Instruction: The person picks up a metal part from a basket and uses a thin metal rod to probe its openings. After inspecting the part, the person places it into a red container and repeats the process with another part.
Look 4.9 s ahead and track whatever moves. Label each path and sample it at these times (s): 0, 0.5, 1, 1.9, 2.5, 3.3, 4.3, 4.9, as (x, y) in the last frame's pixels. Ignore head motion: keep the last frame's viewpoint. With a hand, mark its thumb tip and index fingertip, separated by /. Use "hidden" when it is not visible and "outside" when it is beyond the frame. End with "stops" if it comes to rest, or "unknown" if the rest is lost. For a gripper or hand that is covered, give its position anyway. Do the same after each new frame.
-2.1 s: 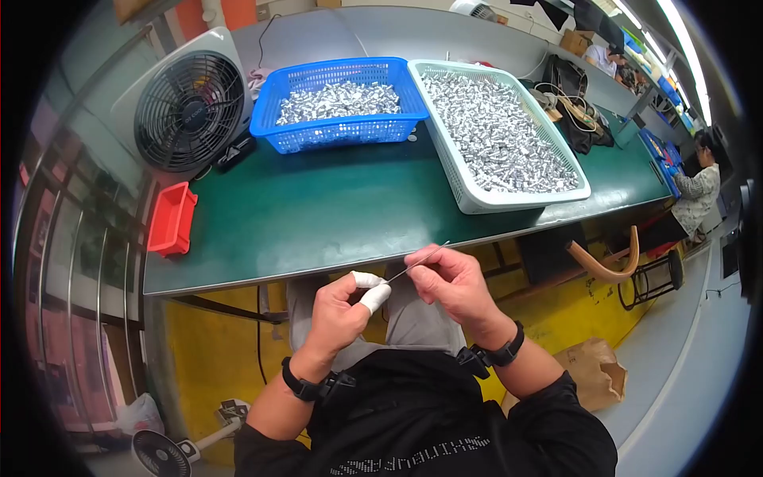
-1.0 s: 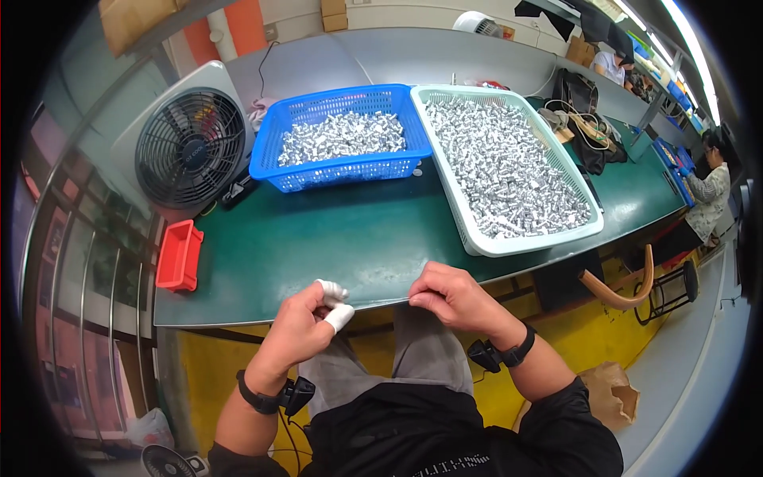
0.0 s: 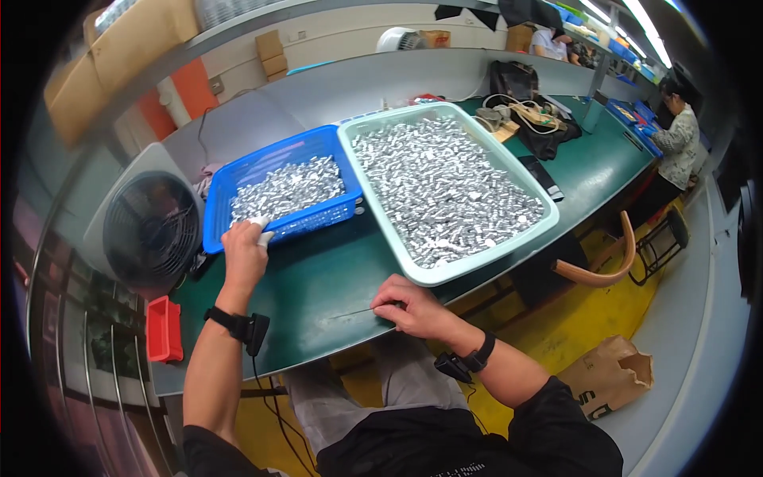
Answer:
thin metal rod: (355, 312) (346, 299) (356, 304) (355, 299) (344, 306) (326, 334) (328, 334) (333, 332)
small silver metal part: hidden hidden hidden (381, 193) (306, 317) (293, 322) (299, 321) (321, 323)
left hand: (267, 238)/(263, 226) (278, 236)/(274, 214) (392, 222)/(391, 208) (371, 207)/(379, 194) (295, 322)/(304, 309) (283, 325)/(297, 313) (293, 330)/(297, 316) (318, 328)/(320, 320)
right hand: (378, 310)/(376, 308) (372, 315)/(371, 308) (370, 317)/(371, 312) (369, 313)/(368, 305) (370, 323)/(368, 319) (354, 345)/(352, 342) (357, 344)/(357, 345) (356, 337)/(354, 336)

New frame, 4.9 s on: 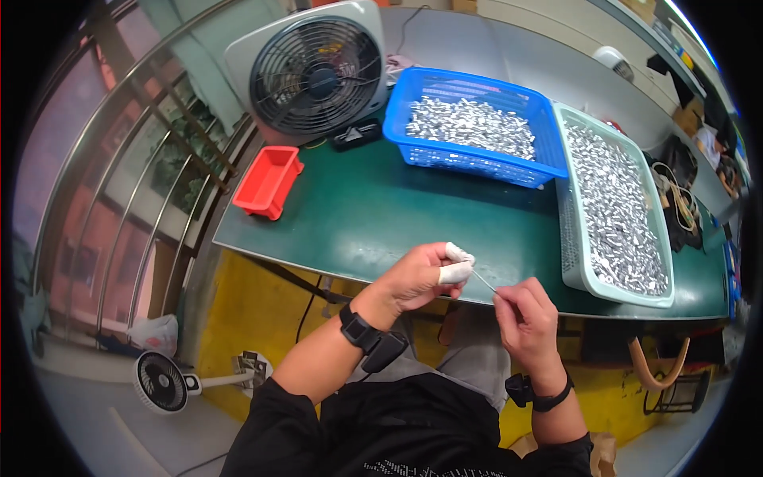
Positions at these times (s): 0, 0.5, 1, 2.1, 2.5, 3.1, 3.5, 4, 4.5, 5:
thin metal rod: (484, 281) (486, 281) (482, 280) (468, 278) (470, 278) (468, 291) (480, 273) (466, 279) stops
small silver metal part: (470, 265) (472, 265) (466, 262) (436, 249) (440, 252) (453, 280) (430, 241) (433, 247) (441, 257) (442, 260)
left hand: (464, 268)/(469, 261) (473, 263)/(466, 265) (465, 266)/(466, 260) (426, 240)/(444, 251) (432, 244)/(447, 257) (449, 271)/(452, 277) (423, 242)/(432, 244) (422, 246)/(435, 244) (431, 256)/(443, 252) (433, 262)/(442, 253)
right hand: (501, 299)/(503, 296) (497, 308)/(501, 303) (501, 305)/(500, 305) (486, 299)/(485, 300) (487, 299)/(486, 301) (486, 313)/(484, 310) (502, 299)/(503, 297) (485, 304)/(487, 305) (486, 305)/(488, 305) (487, 302)/(480, 307)

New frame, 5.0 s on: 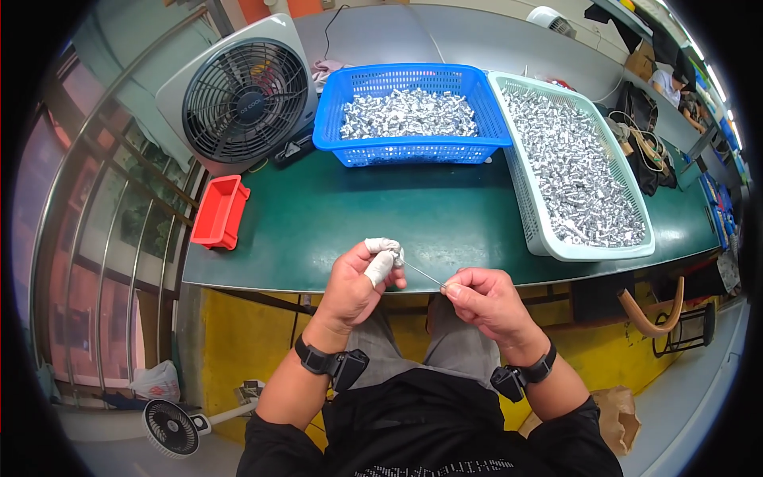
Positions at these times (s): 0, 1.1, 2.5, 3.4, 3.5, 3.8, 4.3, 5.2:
thin metal rod: (424, 275) (411, 281) (454, 239) (460, 248) (460, 248) (472, 258) hidden hidden
small silver metal part: (397, 256) (378, 268) hidden hidden hidden hidden hidden hidden
left hand: (388, 260)/(395, 249) (372, 267)/(376, 259) (371, 114)/(362, 107) (217, 80)/(196, 56) (218, 81)/(197, 57) (205, 80)/(188, 50) (297, 393)/(299, 381) (330, 418)/(339, 410)
right hand: (450, 290)/(445, 295) (431, 292)/(426, 295) (478, 262)/(476, 258) (487, 269)/(483, 266) (487, 269)/(483, 266) (497, 283)/(495, 278) (522, 380)/(520, 383) (493, 398)/(487, 396)

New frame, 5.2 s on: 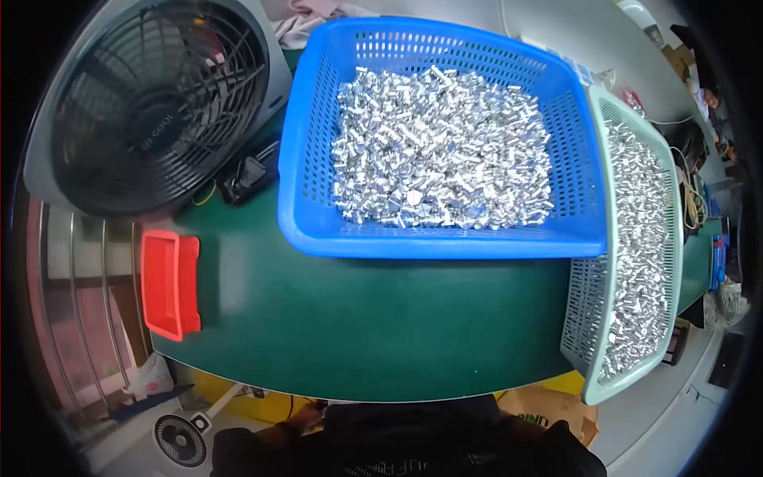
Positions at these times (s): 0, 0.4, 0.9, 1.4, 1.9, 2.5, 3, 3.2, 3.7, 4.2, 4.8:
thin metal rod: hidden hidden (516, 380) (487, 397) (478, 420) (470, 411) (471, 401) (484, 400) (438, 370) (435, 369) (442, 372)
small silver metal part: hidden hidden hidden hidden hidden hidden hidden (611, 361) (392, 338) (400, 341) (409, 346)
left hand: (324, 416)/(332, 407) (323, 377)/(329, 370) (317, 410)/(316, 409) (287, 443)/(279, 441) (303, 410)/(302, 394) (620, 338)/(625, 330) (602, 320)/(609, 313) (595, 375)/(607, 358) (378, 345)/(388, 326) (389, 348)/(398, 330) (401, 354)/(410, 336)
right hand: (478, 400)/(473, 396) (490, 372)/(487, 368) (523, 398)/(521, 399) (506, 411)/(504, 411) (499, 420)/(495, 418) (486, 426)/(482, 418) (483, 416)/(479, 410) (491, 416)/(490, 413) (466, 401)/(463, 397) (461, 395)/(456, 392) (469, 394)/(463, 392)

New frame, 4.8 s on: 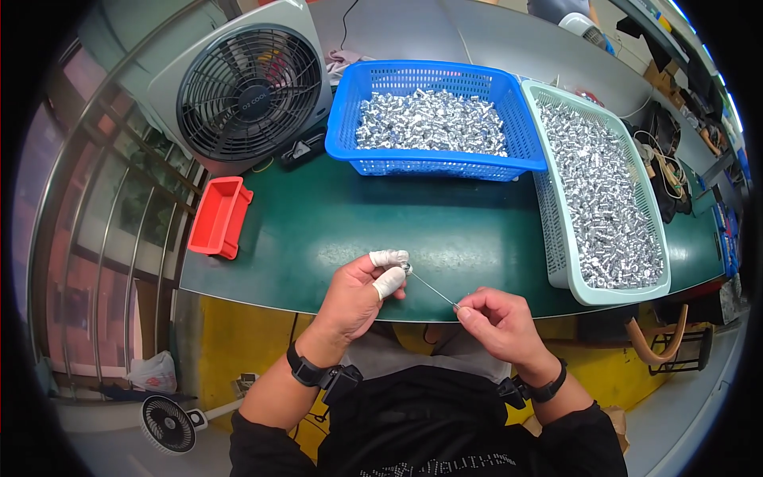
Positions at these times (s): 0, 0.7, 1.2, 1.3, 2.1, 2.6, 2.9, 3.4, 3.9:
thin metal rod: (435, 291) (447, 289) (444, 290) (445, 290) (448, 279) (438, 278) (433, 275) (428, 279) (435, 280)
small silver metal part: (405, 268) (417, 269) (415, 271) (415, 270) (406, 257) (401, 251) (396, 247) (395, 250) (402, 259)
left hand: (399, 276)/(406, 260) (414, 278)/(419, 262) (411, 280)/(418, 267) (411, 281)/(417, 267) (404, 268)/(408, 250) (392, 256)/(401, 245) (387, 252)/(395, 241) (385, 251)/(398, 243) (394, 259)/(405, 252)
right hand: (463, 314)/(458, 315) (476, 308)/(471, 313) (472, 312)/(470, 309) (469, 316)/(468, 311) (477, 299)/(476, 296) (462, 303)/(461, 299) (459, 303)/(456, 302) (452, 300)/(449, 302) (458, 300)/(456, 303)

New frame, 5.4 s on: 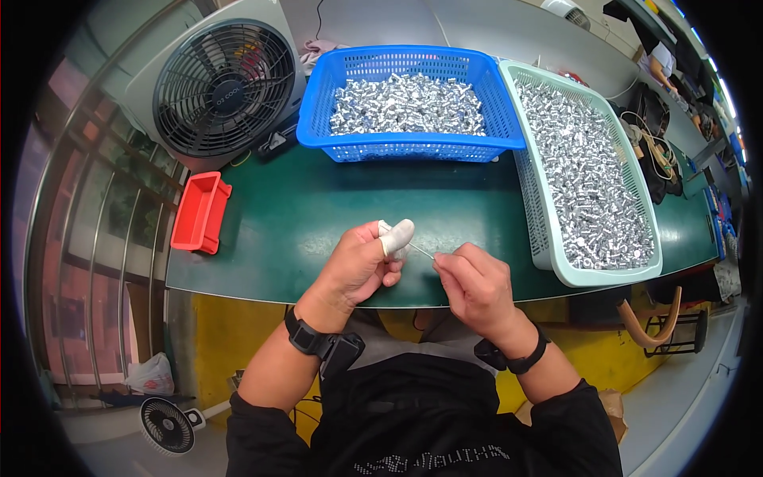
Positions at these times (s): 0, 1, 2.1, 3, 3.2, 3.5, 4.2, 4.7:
small silver metal part: (403, 242) (383, 215) (381, 225) (377, 231) (378, 231) (381, 237) (371, 214) (370, 222)
left hand: (403, 239)/(405, 239) (380, 222)/(384, 208) (370, 225)/(383, 215) (371, 234)/(380, 222) (372, 237)/(379, 225) (377, 244)/(382, 229) (370, 227)/(370, 214) (359, 215)/(380, 221)
right hand: (440, 267)/(442, 262) (449, 273)/(450, 274) (443, 274)/(442, 277) unknown

